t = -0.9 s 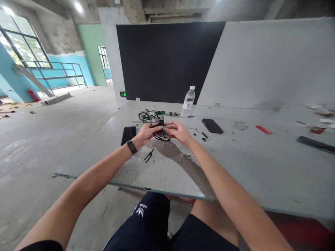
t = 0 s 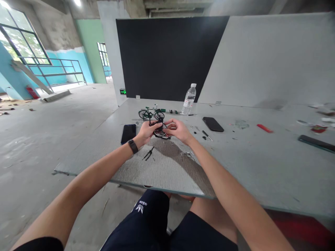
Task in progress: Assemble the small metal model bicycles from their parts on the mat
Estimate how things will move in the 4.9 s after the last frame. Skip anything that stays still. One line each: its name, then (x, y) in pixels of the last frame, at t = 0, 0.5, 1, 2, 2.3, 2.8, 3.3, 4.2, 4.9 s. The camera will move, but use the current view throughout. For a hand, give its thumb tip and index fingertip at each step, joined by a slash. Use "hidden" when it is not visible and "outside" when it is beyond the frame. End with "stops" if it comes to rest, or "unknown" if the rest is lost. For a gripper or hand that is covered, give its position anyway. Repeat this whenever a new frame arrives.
left hand: (164, 124)/(161, 125) (165, 124)/(162, 125) (164, 123)/(162, 125) (164, 124)/(161, 125) (164, 124)/(161, 125) (164, 123)/(161, 124) (161, 127)/(163, 122) (160, 119)/(157, 121) (157, 119)/(155, 121)
right hand: (162, 130)/(166, 125) (162, 129)/(166, 125) (162, 130)/(166, 125) (162, 129)/(166, 125) (162, 129)/(166, 125) (164, 126)/(164, 124) (168, 121)/(164, 115) (168, 128)/(166, 129) (193, 126)/(192, 128)

